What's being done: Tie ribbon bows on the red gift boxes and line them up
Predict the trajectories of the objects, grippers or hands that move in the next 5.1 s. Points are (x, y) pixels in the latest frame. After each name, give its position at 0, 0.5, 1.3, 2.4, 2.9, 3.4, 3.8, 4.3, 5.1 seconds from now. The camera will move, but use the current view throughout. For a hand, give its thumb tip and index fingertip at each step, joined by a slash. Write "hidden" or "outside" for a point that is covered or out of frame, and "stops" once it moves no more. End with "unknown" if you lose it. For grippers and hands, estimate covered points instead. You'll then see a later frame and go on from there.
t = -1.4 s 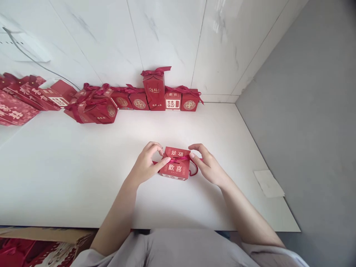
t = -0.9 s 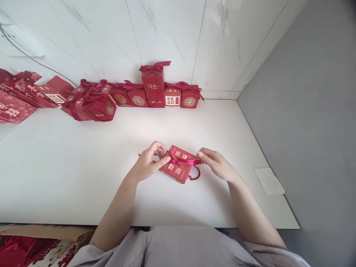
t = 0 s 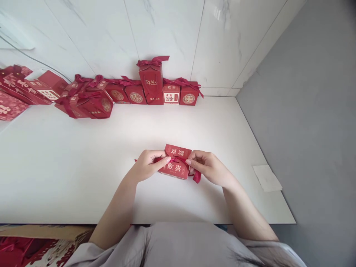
red satin ribbon: (177, 159) (177, 158) (178, 160) (181, 161) (181, 160) (181, 159) (182, 156) (180, 149) (178, 148)
left hand: (169, 158)/(158, 166) (171, 158)/(161, 167) (170, 155)/(160, 166) (171, 157)/(174, 163) (176, 160)/(176, 164) (178, 159)/(178, 162) (179, 160)/(178, 162) (177, 149)/(178, 152) (177, 149)/(173, 142)
right hand: (188, 159)/(190, 168) (184, 159)/(185, 163) (187, 158)/(191, 164) (192, 159)/(190, 165) (186, 159)/(185, 165) (187, 156)/(186, 162) (188, 151)/(187, 157) (188, 150)/(182, 150) (185, 149)/(190, 144)

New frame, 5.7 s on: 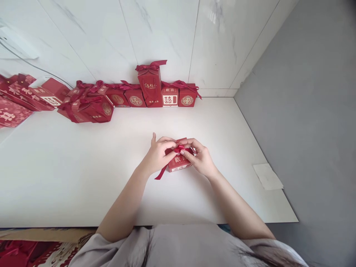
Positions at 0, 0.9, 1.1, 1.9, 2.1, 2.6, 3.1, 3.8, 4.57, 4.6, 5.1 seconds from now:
left hand: (178, 150)/(178, 153) (175, 147)/(180, 152) (173, 145)/(178, 150) (177, 149)/(180, 147) (176, 148)/(180, 145) (155, 141)/(160, 141) (168, 154)/(164, 156) (162, 158)/(163, 164) (172, 151)/(172, 156) (173, 151)/(172, 156) (173, 153)/(173, 159)
right hand: (181, 151)/(180, 144) (182, 151)/(183, 152) (183, 154)/(182, 156) (184, 158)/(188, 159) (182, 153)/(185, 150) (201, 144)/(195, 148) (192, 151)/(194, 159) (192, 152)/(196, 161) (190, 152)/(191, 161) (190, 152)/(191, 161) (188, 158)/(181, 157)

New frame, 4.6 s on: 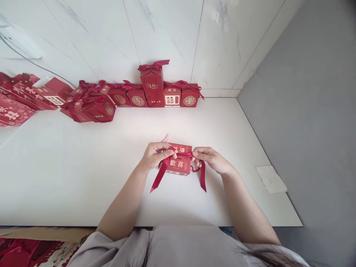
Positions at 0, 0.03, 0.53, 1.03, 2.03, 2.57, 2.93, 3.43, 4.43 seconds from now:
red satin ribbon: (180, 155) (180, 155) (178, 155) (176, 151) (175, 153) (174, 154) (173, 155) (175, 154) (176, 158)
left hand: (175, 151)/(175, 157) (175, 151)/(174, 157) (175, 153)/(175, 160) (177, 156)/(175, 155) (173, 156)/(176, 157) (173, 154)/(173, 151) (172, 157)/(178, 154) (174, 156)/(172, 155) (175, 161)/(176, 157)
right hand: (193, 153)/(194, 162) (193, 153)/(193, 162) (190, 159)/(184, 158) (180, 154)/(174, 153) (178, 156)/(181, 156) (178, 156)/(179, 156) (178, 155)/(178, 150) (178, 154)/(180, 156) (185, 158)/(180, 164)

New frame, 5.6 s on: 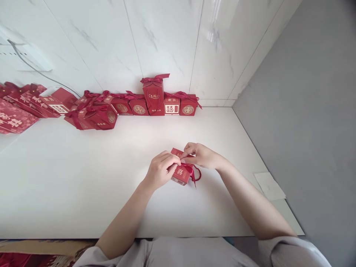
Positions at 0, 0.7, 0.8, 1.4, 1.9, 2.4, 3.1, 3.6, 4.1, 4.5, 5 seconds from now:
left hand: (174, 162)/(179, 166) (173, 163)/(168, 162) (174, 163)/(169, 163) (173, 162)/(171, 165) (169, 167)/(166, 168) (183, 162)/(182, 162) (183, 166)/(183, 166) (183, 167)/(182, 163) (178, 164)/(175, 165) (180, 169)/(173, 167) (175, 166)/(177, 165)
right hand: (182, 160)/(178, 162) (182, 169)/(186, 166) (183, 170)/(186, 167) (186, 169)/(189, 166) (195, 165)/(200, 166) (193, 160)/(194, 162) (189, 157)/(193, 163) (193, 158)/(194, 166) (192, 158)/(194, 167) (193, 163)/(200, 167) (194, 160)/(198, 167)

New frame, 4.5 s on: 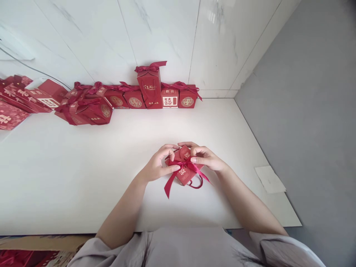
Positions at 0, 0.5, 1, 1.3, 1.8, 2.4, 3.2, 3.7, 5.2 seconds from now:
left hand: (178, 166)/(171, 164) (173, 163)/(174, 162) (174, 160)/(175, 159) (175, 160)/(182, 159) (176, 157)/(171, 168) (176, 158)/(167, 167) (174, 156)/(166, 166) (177, 158)/(176, 168) (171, 151)/(172, 161)
right hand: (191, 160)/(199, 163) (192, 157)/(197, 163) (191, 157)/(196, 164) (192, 157)/(195, 164) (191, 158)/(197, 165) (192, 161)/(194, 169) (195, 159)/(197, 167) (195, 152)/(198, 160) (201, 162)/(208, 178)

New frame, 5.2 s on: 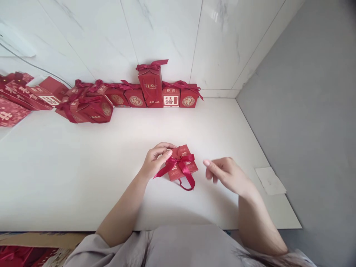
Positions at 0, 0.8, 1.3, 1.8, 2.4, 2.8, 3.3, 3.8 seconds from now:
left hand: (171, 151)/(172, 161) (168, 148)/(173, 157) (168, 149)/(172, 160) (171, 153)/(166, 166) (170, 150)/(166, 162) (153, 148)/(153, 162) (168, 164)/(164, 170) (166, 162)/(159, 168)
right hand: (202, 163)/(208, 179) (196, 173)/(192, 181) (199, 170)/(210, 178) (195, 173)/(198, 178) (207, 174)/(208, 180) (203, 149)/(195, 149) (190, 155)/(192, 160) (193, 151)/(195, 161)

